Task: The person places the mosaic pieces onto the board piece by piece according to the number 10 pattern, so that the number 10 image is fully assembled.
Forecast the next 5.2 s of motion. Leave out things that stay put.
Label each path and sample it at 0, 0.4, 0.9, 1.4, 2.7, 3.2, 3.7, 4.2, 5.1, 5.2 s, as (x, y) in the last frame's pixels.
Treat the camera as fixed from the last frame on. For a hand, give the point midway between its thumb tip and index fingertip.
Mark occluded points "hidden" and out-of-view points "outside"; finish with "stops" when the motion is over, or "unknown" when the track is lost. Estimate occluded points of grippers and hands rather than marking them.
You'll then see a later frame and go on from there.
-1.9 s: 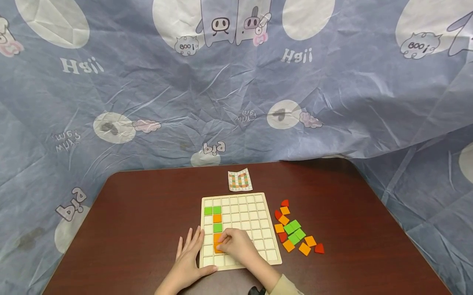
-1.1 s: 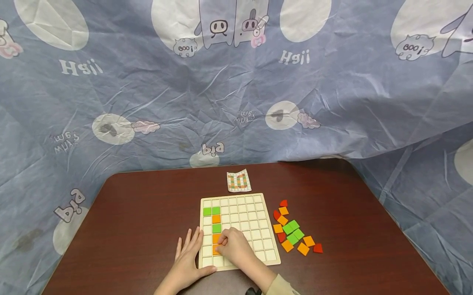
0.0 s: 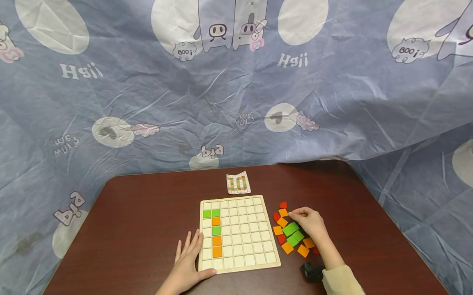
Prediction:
green square tile: (293, 227) (293, 227) (293, 228) (294, 227) (221, 241) (207, 250) stops
right hand: (297, 216) (298, 226) (298, 228) (300, 228) (225, 240) (211, 251) (211, 253) (212, 249) (276, 213) (282, 213)

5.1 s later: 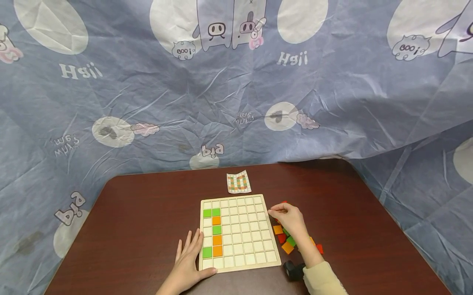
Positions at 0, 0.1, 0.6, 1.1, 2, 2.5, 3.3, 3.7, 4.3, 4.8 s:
orange square tile: (282, 222) (282, 222) (282, 221) (282, 221) (283, 218) (259, 219) (229, 245) (227, 250) stops
right hand: (276, 212) (282, 212) (289, 220) (289, 222) (288, 220) (263, 221) (232, 245) (231, 250) (232, 249) (253, 218)

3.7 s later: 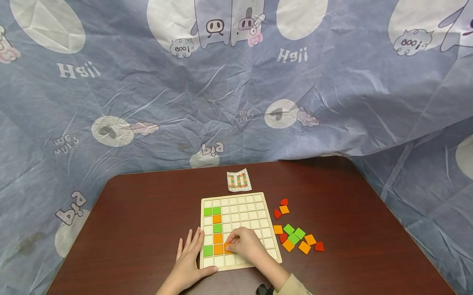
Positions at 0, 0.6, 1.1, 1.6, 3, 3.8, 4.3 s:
red quarter-circle tile: (277, 214) (277, 214) (277, 214) (277, 214) (276, 214) (246, 204) (235, 207)
right hand: (231, 248) (232, 247) (254, 216) (277, 207) (280, 217) (250, 201) (240, 206)

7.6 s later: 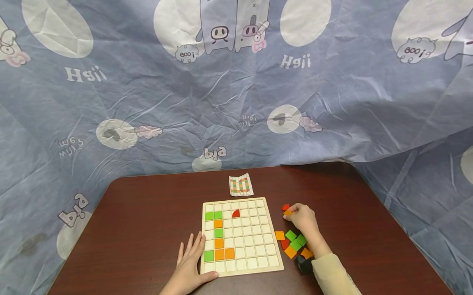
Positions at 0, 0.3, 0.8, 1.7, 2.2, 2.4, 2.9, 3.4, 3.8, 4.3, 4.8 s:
orange square tile: (287, 213) (278, 204) (253, 203) (244, 213) stops
right hand: (293, 216) (283, 207) (259, 204) (249, 210) (249, 212) (249, 209) (270, 196) (289, 200) (289, 207) stops

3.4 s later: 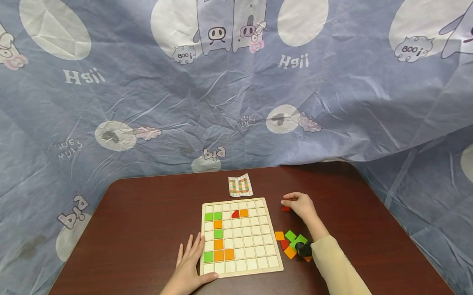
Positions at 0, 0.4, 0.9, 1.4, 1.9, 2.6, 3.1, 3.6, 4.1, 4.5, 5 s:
red quarter-circle tile: (285, 209) (286, 207) (286, 208) (284, 207) (265, 200) (250, 209) stops
right hand: (288, 201) (288, 208) (290, 210) (287, 210) (267, 203) (254, 210) (254, 211) (258, 206) (276, 202) (278, 211) (280, 224)

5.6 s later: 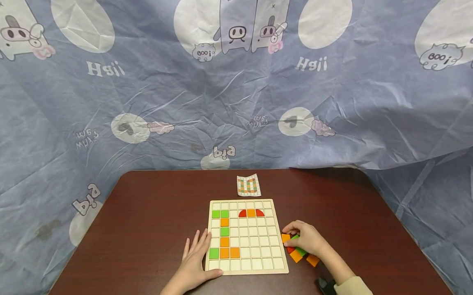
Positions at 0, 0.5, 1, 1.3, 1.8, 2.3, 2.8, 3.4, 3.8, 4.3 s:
orange square tile: (285, 238) (287, 240) (287, 233) (278, 223) (266, 212) (262, 218) stops
right hand: (289, 240) (289, 242) (288, 236) (280, 224) (271, 213) (266, 217) (266, 221) (276, 216) (297, 222) (300, 237)

